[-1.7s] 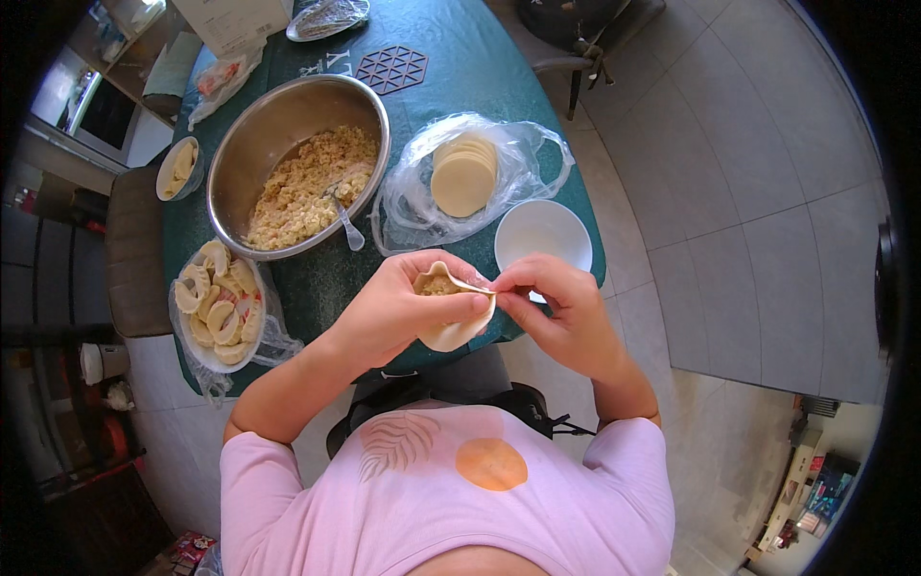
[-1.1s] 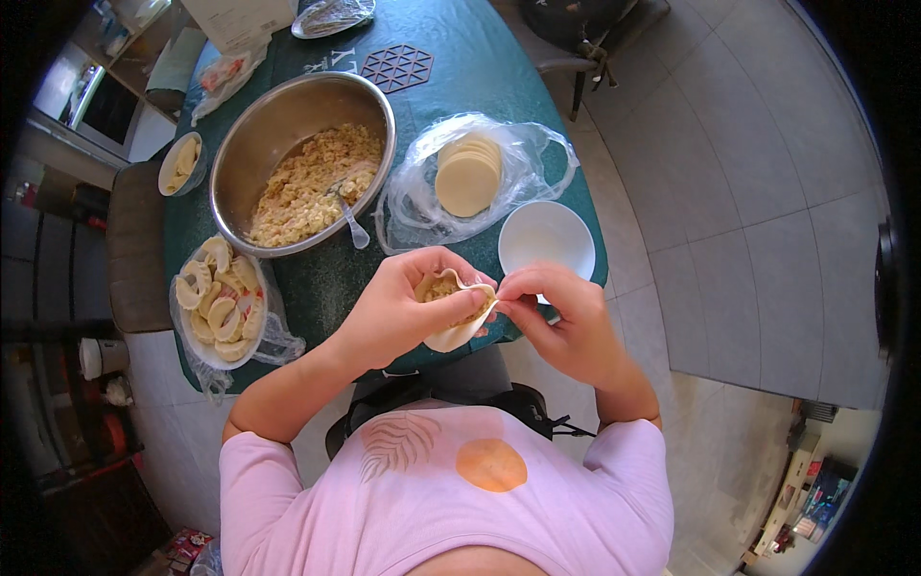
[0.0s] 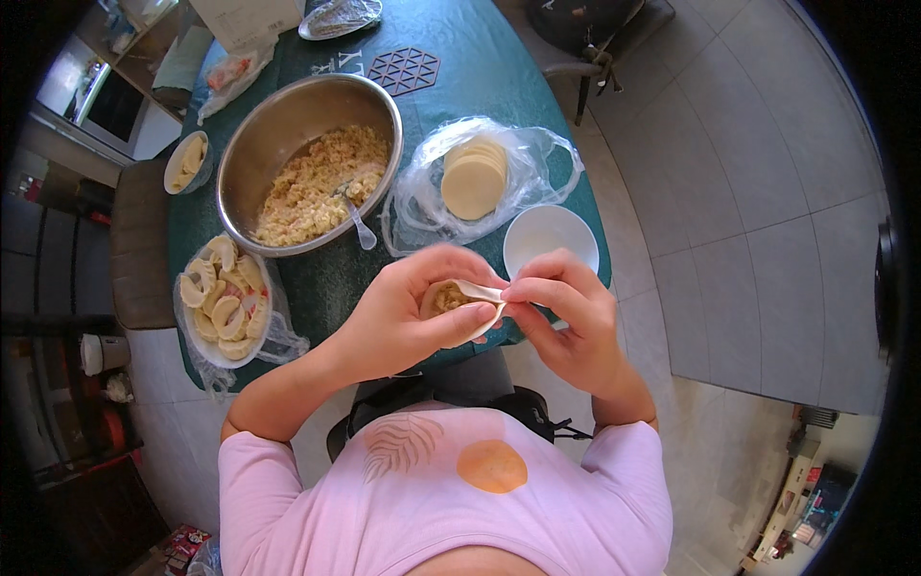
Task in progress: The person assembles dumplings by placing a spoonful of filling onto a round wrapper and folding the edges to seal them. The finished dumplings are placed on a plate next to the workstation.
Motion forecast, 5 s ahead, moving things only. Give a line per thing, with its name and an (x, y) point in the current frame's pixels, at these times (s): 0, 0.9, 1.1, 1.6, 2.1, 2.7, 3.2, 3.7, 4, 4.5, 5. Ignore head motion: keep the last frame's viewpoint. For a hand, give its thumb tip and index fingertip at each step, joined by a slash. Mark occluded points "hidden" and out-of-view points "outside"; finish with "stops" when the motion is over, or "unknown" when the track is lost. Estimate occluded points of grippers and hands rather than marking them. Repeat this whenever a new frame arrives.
pleated dumpling: (463, 307) (468, 255) (469, 255) (476, 249) (475, 252) (472, 254) (472, 257) (470, 247) (467, 259) (463, 248) (449, 253)
left hand: (487, 306)/(487, 290) (476, 246)/(480, 223) (472, 248)/(476, 229) (472, 242)/(478, 222) (464, 254)/(473, 235) (456, 251)/(459, 233) (450, 250)/(454, 232) (452, 245)/(453, 222) (451, 247)/(454, 233) (458, 265)/(439, 201) (441, 270)/(433, 221)
right hand: (511, 308)/(513, 291) (514, 260)/(522, 245) (506, 265)/(511, 246) (507, 251)/(513, 231) (494, 266)/(494, 240) (496, 269)/(494, 245) (487, 264)/(488, 240) (491, 244)/(488, 230) (474, 262)/(477, 243) (482, 238)/(493, 219) (465, 245)/(464, 221)

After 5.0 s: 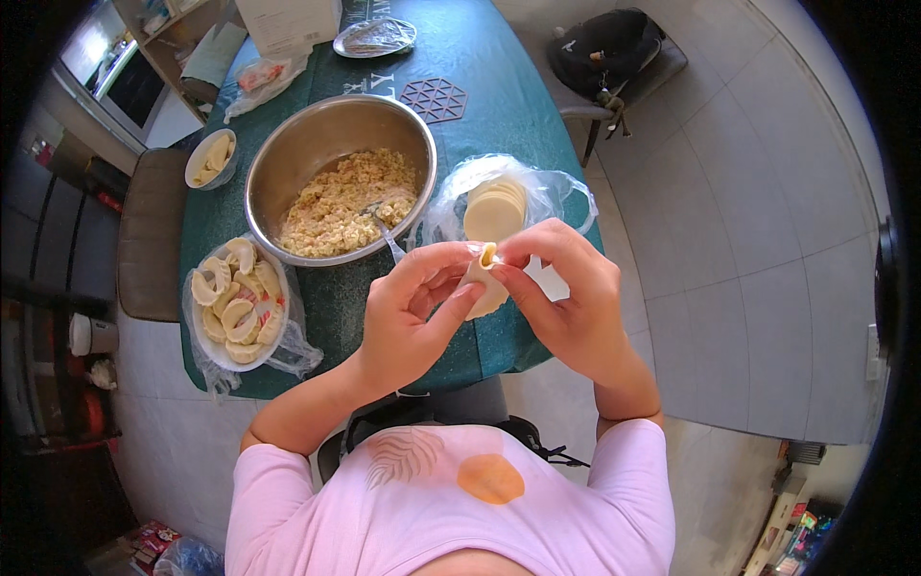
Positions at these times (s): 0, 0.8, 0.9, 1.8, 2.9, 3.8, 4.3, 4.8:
pleated dumpling: (485, 281) (460, 291) (454, 290) (308, 313) (271, 386) (200, 353) (207, 326) (208, 319)
left hand: (474, 295)/(472, 250) (456, 301)/(451, 262) (452, 301)/(447, 262) (296, 303)/(297, 282) (280, 402)/(274, 369) (225, 364)/(208, 334) (210, 341)/(212, 318) (206, 333)/(207, 317)
right hand: (501, 274)/(505, 253) (476, 287)/(482, 265) (476, 287)/(484, 263) (319, 315)/(314, 280) (291, 402)/(294, 368) (216, 343)/(226, 349) (300, 340)/(300, 344) (363, 338)/(358, 341)

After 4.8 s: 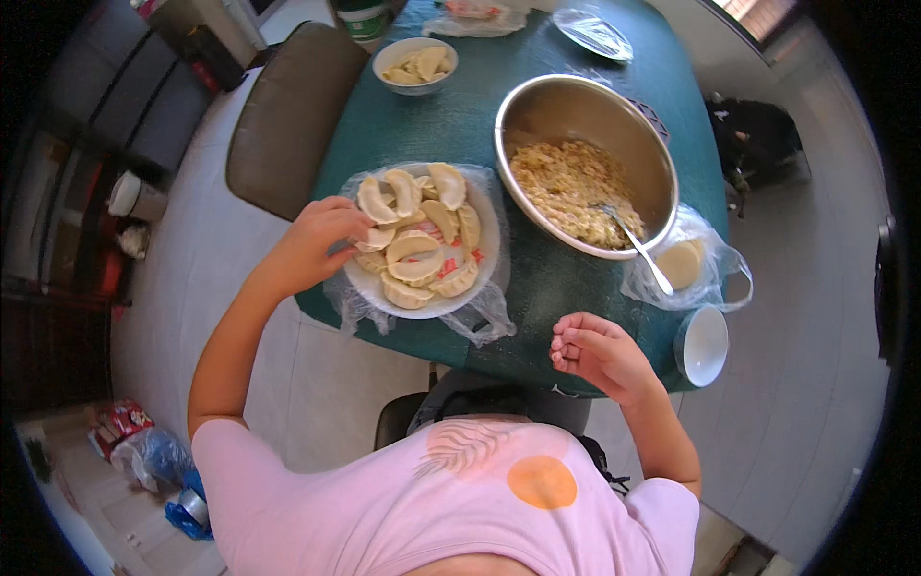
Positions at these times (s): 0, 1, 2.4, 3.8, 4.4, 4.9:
round dumpling wrapper: hidden (668, 263) (666, 270) (662, 325) (650, 349) (643, 351)
left hand: (349, 251)/(364, 235) (391, 275)/(402, 276) (674, 266)/(672, 268) (654, 309)/(658, 306) (645, 341)/(650, 339) (632, 337)/(640, 332)
right hand: (569, 329)/(559, 330) (687, 262)/(688, 250) (684, 271)/(677, 263) (685, 240)/(677, 227) (688, 256)/(678, 246) (702, 212)/(680, 194)

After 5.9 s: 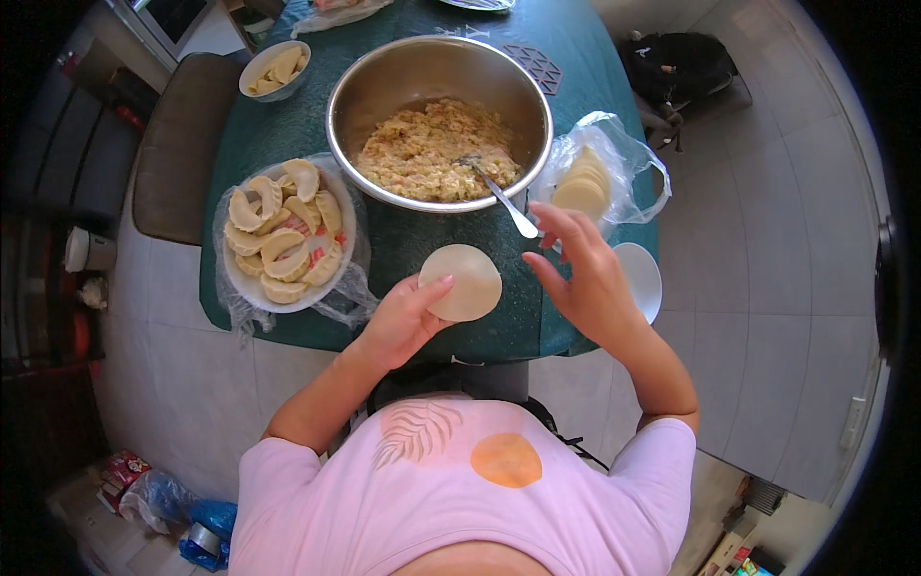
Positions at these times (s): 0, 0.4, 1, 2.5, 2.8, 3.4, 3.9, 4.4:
round dumpling wrapper: (460, 282) (437, 292) (433, 296) (424, 290) (420, 211) (456, 171) (452, 187) hidden
metal spoon: (499, 196) (479, 169) (463, 162) (470, 128) (524, 97) (483, 170) (488, 199) (503, 185)
left hand: (448, 275)/(466, 266) (433, 284)/(444, 273) (423, 294)/(437, 270) (401, 262)/(430, 254) (387, 181)/(421, 163) (413, 143)/(450, 131) (412, 149)/(455, 144) unknown
right hand: (534, 262)/(530, 233) (510, 209)/(496, 189) (499, 212)/(483, 193) (547, 100)/(528, 107) (631, 83)/(603, 83) (538, 267)/(531, 232) (587, 288)/(582, 258) (596, 278)/(595, 253)

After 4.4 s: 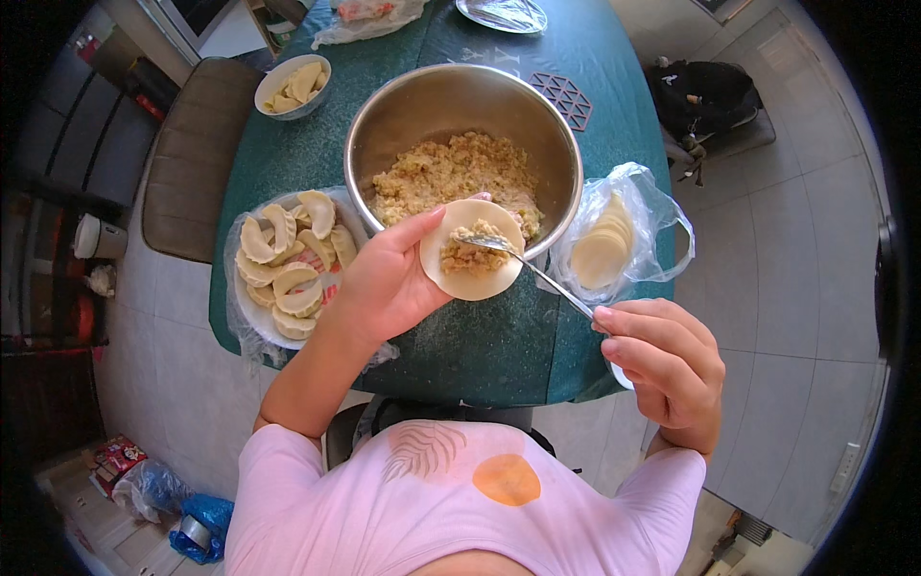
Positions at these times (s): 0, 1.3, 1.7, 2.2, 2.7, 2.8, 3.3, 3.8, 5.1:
round dumpling wrapper: hidden (438, 313) (434, 277) (451, 233) (439, 263) (452, 300) (573, 379) (628, 395) (627, 355)
metal spoon: (532, 268) (502, 186) (544, 160) (509, 253) (512, 227) (501, 233) (514, 263) stops
right hand: (613, 368)/(616, 347) (569, 150)/(553, 160) (646, 146)/(622, 149) (583, 359)/(584, 340) (550, 291)/(536, 264) (541, 296)/(523, 268) (633, 345)/(620, 331) (667, 381)/(655, 371) (665, 393)/(657, 371)

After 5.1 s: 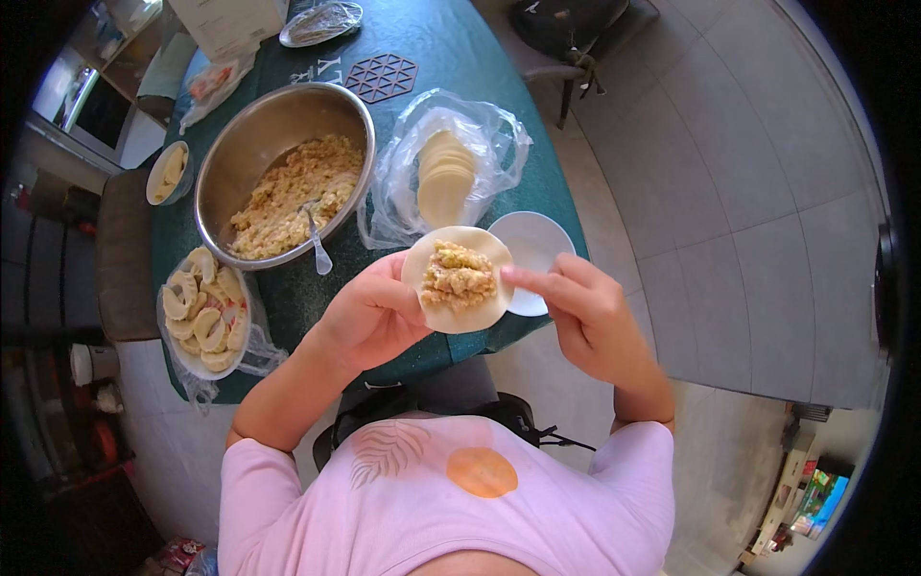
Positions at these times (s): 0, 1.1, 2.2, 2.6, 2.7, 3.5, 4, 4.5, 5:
round dumpling wrapper: (458, 279) (489, 347) (453, 313) (450, 313) (447, 309) (429, 312) (420, 310) (433, 301) (435, 295)
left hand: (424, 313)/(472, 256) (441, 369)/(505, 320) (436, 310)/(463, 273) (457, 306)/(460, 274) (452, 297)/(454, 271) (426, 295)/(429, 279) (414, 284)/(425, 270) (435, 281)/(443, 268) (446, 283)/(444, 265)
right hand: (555, 306)/(507, 284) (541, 277)/(500, 293) (509, 319)/(509, 305) (502, 311)/(509, 293) (514, 301)/(525, 284) (442, 188)/(437, 176) (465, 203)/(445, 190) (490, 297)/(486, 283) (484, 299)/(488, 279)

